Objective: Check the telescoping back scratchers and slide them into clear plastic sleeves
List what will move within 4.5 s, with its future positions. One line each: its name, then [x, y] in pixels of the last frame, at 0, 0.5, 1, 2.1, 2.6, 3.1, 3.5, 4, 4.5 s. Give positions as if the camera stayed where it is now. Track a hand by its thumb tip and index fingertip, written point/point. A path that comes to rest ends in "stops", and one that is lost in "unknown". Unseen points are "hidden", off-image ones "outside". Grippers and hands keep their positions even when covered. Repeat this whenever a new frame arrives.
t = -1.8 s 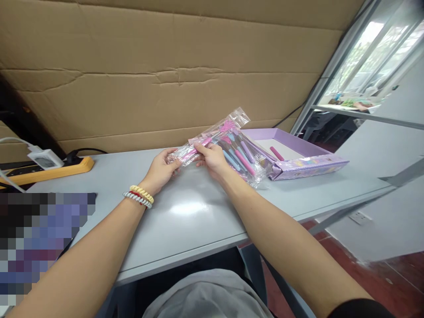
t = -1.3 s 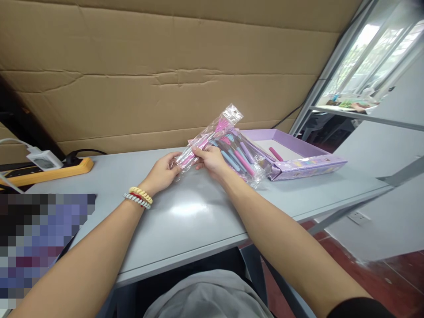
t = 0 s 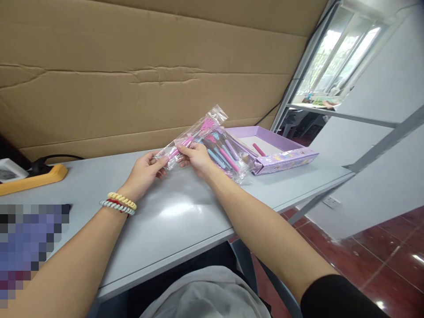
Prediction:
pink back scratcher in clear plastic sleeve: [190, 138] [188, 132] [185, 133] [188, 134] [189, 135] [183, 140] [141, 108] [173, 138] [175, 143]
left hand: [172, 158]/[168, 156] [174, 163]/[166, 166] [174, 162]/[173, 166] [173, 164]/[174, 167] [176, 165]/[175, 167] [177, 172]/[177, 172] [147, 153]/[147, 152] [156, 166]/[155, 162] [156, 169]/[156, 167]
right hand: [174, 144]/[178, 150] [164, 166]/[173, 152] [164, 166]/[171, 154] [165, 167]/[172, 160] [166, 164]/[170, 162] [164, 165]/[172, 167] [175, 169]/[174, 164] [166, 179]/[180, 164] [164, 179]/[178, 164]

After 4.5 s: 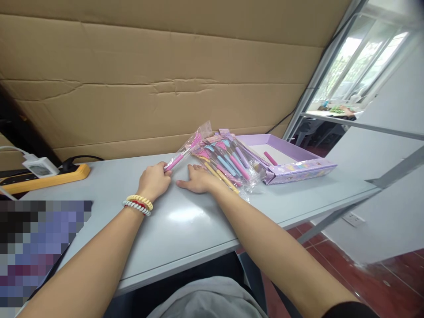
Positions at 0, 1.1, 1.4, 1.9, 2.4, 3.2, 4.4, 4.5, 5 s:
pink back scratcher in clear plastic sleeve: [187, 148] [187, 158] [188, 157] [185, 149] [180, 140] [186, 161] [181, 161] [180, 162] [181, 166]
small purple label card: hidden [181, 179] [182, 182] [186, 162] [201, 173] [205, 145] [212, 144] [207, 145] [201, 152]
left hand: [168, 172]/[168, 170] [164, 173]/[165, 170] [163, 173]/[165, 170] [164, 169]/[165, 165] [163, 164]/[161, 160] [169, 177]/[163, 180] [162, 178]/[159, 180] [162, 178]/[157, 181] [167, 181]/[160, 184]
right hand: [175, 183]/[188, 169] [181, 182]/[186, 176] [183, 189]/[186, 177] [186, 169]/[184, 160] [205, 174]/[199, 172] [205, 146]/[210, 148] [212, 146]/[218, 147] [208, 147]/[214, 148] [203, 151]/[202, 150]

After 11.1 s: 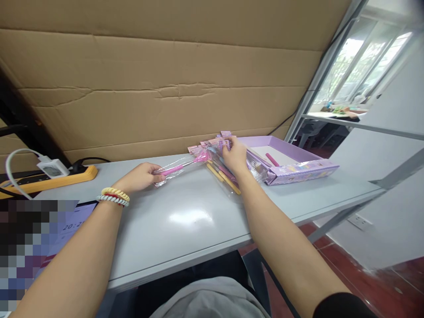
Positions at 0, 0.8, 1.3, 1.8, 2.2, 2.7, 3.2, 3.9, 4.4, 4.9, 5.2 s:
small purple label card: [221, 147] [220, 148] [219, 149] [216, 148] [212, 149] stops
right hand: [225, 146]/[223, 140] [218, 149]/[226, 145] [218, 149]/[224, 150] [215, 152]/[223, 149] [222, 152]/[216, 149] [221, 153]/[218, 148] [218, 154]/[220, 149] [221, 149]/[220, 145] [217, 153]/[218, 148] [212, 142]/[214, 154] [214, 146]/[220, 154]

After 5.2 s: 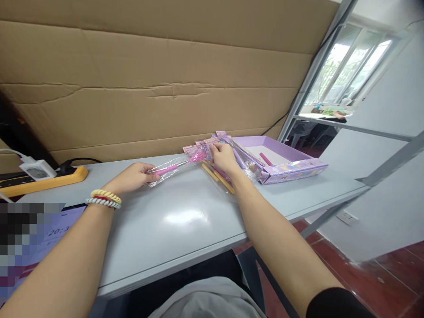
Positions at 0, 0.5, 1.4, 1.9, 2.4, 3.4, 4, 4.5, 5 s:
pink back scratcher in clear plastic sleeve: [182, 164] [182, 165] [186, 165] [186, 165] [183, 161] [186, 160] [185, 161] [190, 144] [198, 158]
small purple label card: [207, 151] [209, 152] [213, 149] [214, 148] [215, 147] [216, 144] [213, 145] [216, 124] [224, 138]
left hand: [161, 178]/[156, 182] [163, 178]/[157, 183] [164, 180]/[162, 182] [164, 179]/[162, 180] [162, 177]/[159, 179] [163, 177]/[158, 181] [163, 177]/[158, 181] [168, 170]/[164, 175] [181, 176]/[177, 180]
right hand: [209, 146]/[215, 154] [211, 147]/[215, 153] [214, 136]/[220, 152] [218, 133]/[221, 151] unknown

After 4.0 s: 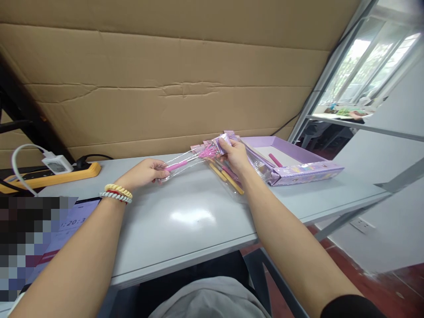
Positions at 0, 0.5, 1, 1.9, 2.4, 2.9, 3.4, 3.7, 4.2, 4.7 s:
pink back scratcher in clear plastic sleeve: [193, 159] [200, 143] [207, 156] [210, 155] [191, 155] [161, 129] [167, 127] [159, 142] [177, 136] [222, 150]
small purple label card: [222, 144] [226, 123] [234, 138] [231, 136] [193, 130] [143, 97] [148, 92] [124, 117] [136, 125] [208, 134]
left hand: [172, 175]/[167, 178] [178, 168]/[173, 172] [190, 174]/[186, 178] [194, 174]/[184, 183] [192, 173]/[183, 184] [181, 159]/[179, 168] [187, 163]/[186, 174] [191, 167]/[189, 180] [198, 173]/[198, 160] [194, 178]/[192, 172]
right hand: [219, 139]/[219, 146] [204, 157]/[201, 153] [191, 158]/[189, 167] [189, 164]/[192, 169] [190, 157]/[196, 158] [185, 169]/[192, 168] [183, 177]/[193, 177] [182, 183]/[194, 179] [215, 151]/[224, 157] [228, 154]/[233, 154]

